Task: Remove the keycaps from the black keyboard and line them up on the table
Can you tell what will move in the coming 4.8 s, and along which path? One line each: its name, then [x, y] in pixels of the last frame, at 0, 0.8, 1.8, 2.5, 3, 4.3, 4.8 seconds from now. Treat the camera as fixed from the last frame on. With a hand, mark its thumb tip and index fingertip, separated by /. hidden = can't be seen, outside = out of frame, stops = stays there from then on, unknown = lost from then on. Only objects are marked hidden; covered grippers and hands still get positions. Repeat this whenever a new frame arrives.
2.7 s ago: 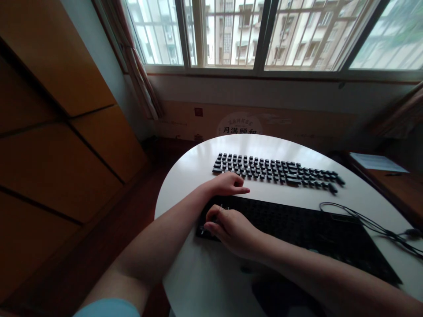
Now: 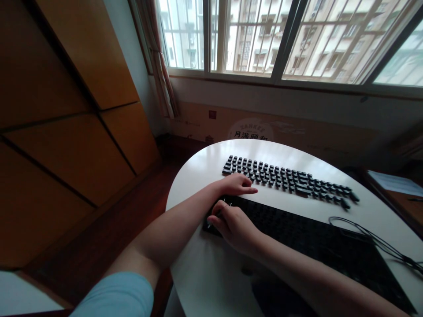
wire keycap puller: [217, 214] [213, 220] hidden [277, 204] [278, 199] [276, 205] [276, 205]
small black keycap: [208, 226] hidden hidden [260, 197] [251, 183] [222, 173] [221, 174]
left hand: [260, 193]/[242, 191] [259, 193]/[242, 192] [259, 188]/[246, 190] [257, 199]/[261, 197] [252, 185]/[249, 182] [223, 176]/[221, 173] [221, 174]/[218, 170]
right hand: [209, 218]/[211, 219] [203, 228]/[210, 229] unknown

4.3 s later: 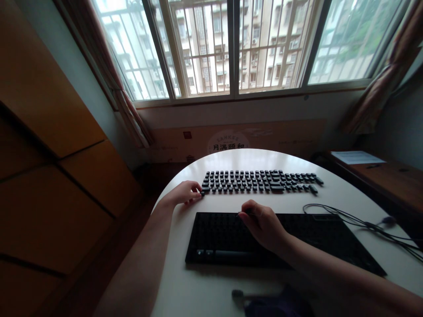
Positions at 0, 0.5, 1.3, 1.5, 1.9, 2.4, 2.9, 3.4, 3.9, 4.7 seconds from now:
wire keycap puller: [251, 214] [251, 214] [251, 213] [250, 214] [251, 214] [250, 215] [215, 233] [210, 236] [205, 253] [201, 265]
left hand: [203, 198]/[201, 194] [200, 196]/[198, 192] [201, 198]/[202, 195] [203, 197]/[202, 194] [204, 197]/[204, 194] [208, 186]/[203, 191] [239, 207]/[233, 209] stops
right hand: [240, 215]/[244, 217] [240, 215]/[244, 217] [241, 216]/[244, 218] [241, 216]/[244, 218] [241, 216]/[244, 218] [242, 216]/[245, 218] [209, 239]/[213, 243] [203, 242]/[206, 246] [196, 266]/[201, 263] [193, 278]/[199, 270]

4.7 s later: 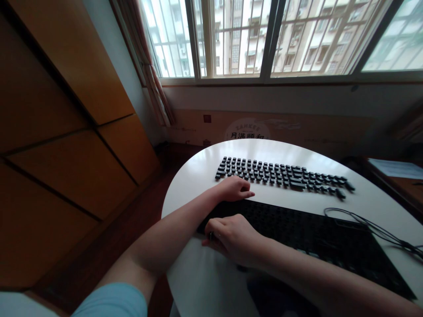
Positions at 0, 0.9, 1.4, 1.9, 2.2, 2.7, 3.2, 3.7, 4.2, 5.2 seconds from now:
wire keycap puller: [211, 235] [226, 214] [257, 171] [253, 181] [268, 168] [271, 166] [268, 169] [270, 168] [271, 168] [233, 212]
small black keycap: hidden [210, 224] [248, 184] [245, 180] [226, 155] [223, 162] [224, 176] stops
left hand: [253, 195]/[243, 196] [253, 196]/[244, 197] [248, 175]/[247, 180] [249, 178]/[249, 177] [227, 156]/[230, 150] [224, 167]/[223, 163] [224, 180]/[228, 178] [223, 179]/[226, 177] [222, 176]/[224, 174] [256, 197]/[248, 195]
right hand: [203, 243]/[209, 239] [219, 213]/[221, 217] [249, 175]/[250, 182] [248, 182]/[248, 182] [264, 171]/[267, 174] [264, 170]/[269, 172] [261, 174]/[266, 175] [263, 173]/[267, 174] [262, 173]/[268, 175] [226, 211]/[229, 219]

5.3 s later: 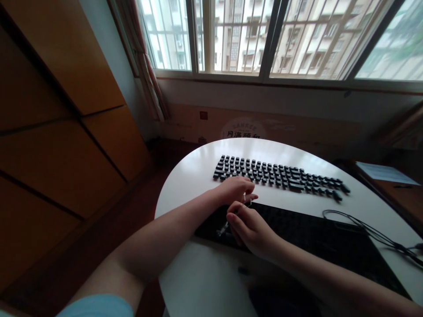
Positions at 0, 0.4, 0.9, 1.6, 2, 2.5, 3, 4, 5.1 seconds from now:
wire keycap puller: [233, 217] [230, 223] [227, 240] [237, 215] [269, 192] [299, 210] [286, 217] [293, 214] [294, 219]
small black keycap: [219, 234] [219, 234] [220, 231] [221, 226] [246, 199] [279, 198] [273, 194] [233, 165] [230, 177]
left hand: [256, 199]/[247, 197] [259, 203]/[246, 199] [259, 202]/[245, 199] [257, 203]/[244, 200] [255, 183]/[247, 188] [280, 204]/[276, 201] [274, 199]/[270, 197] [236, 169]/[236, 167] [230, 180]/[231, 179]
right hand: [227, 214]/[230, 223] [222, 230]/[225, 233] [216, 246]/[221, 246] [232, 212]/[233, 219] [278, 185]/[270, 194] [291, 214]/[291, 215] [279, 219]/[280, 220] [286, 214]/[286, 216] [286, 218]/[287, 222]

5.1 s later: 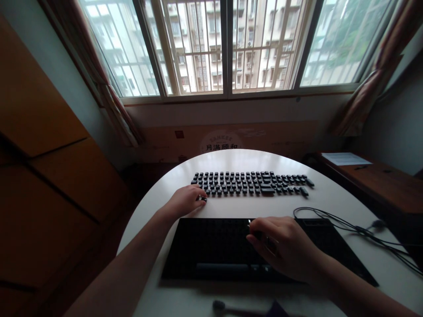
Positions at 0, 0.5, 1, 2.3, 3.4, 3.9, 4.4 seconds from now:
wire keycap puller: [259, 235] [260, 235] [259, 236] [237, 252] [240, 262] [249, 254] [244, 269]
long black spacebar keycap: [223, 267] [223, 267] [223, 267] [223, 267] [223, 267] [230, 254] [221, 265]
left hand: [204, 202]/[206, 200] [202, 201]/[204, 200] [201, 197]/[204, 195] [242, 230]/[245, 223] [243, 230]/[245, 223] [243, 230]/[245, 223] [233, 218]/[232, 222]
right hand: [251, 237]/[254, 240] [252, 238]/[256, 240] [252, 238]/[255, 241] [230, 263]/[233, 267] [229, 272]/[232, 274] [245, 257]/[248, 260] [231, 281]/[236, 280]

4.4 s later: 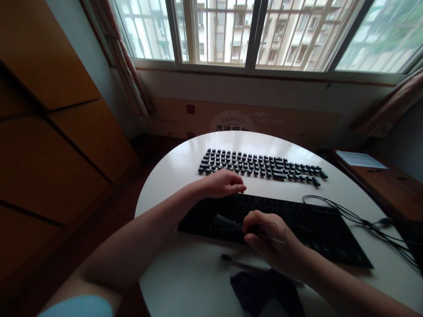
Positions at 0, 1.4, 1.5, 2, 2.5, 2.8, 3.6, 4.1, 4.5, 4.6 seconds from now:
wire keycap puller: [255, 231] [257, 231] [261, 232] [260, 229] [267, 224] [276, 218] [283, 191] [298, 187] [315, 186] [316, 188]
long black spacebar keycap: [233, 225] [230, 227] [230, 227] [232, 230] [233, 229] [238, 226] [253, 206] [252, 200] [244, 191] [244, 187]
left hand: [244, 191]/[242, 194] [212, 227]/[204, 227] [212, 227]/[204, 227] [221, 239]/[212, 230] [220, 238]/[213, 230] [221, 234]/[211, 229] [245, 205]/[245, 217] [238, 200]/[240, 209] [233, 192]/[232, 198] [232, 188]/[232, 195]
right hand: [243, 238]/[247, 238] [252, 238]/[252, 241] [253, 240]/[254, 241] [252, 231]/[251, 234] [260, 222]/[267, 233] [276, 211]/[274, 222] [283, 175]/[283, 191] [297, 174]/[300, 185] [320, 167]/[314, 187] [325, 168]/[315, 191]

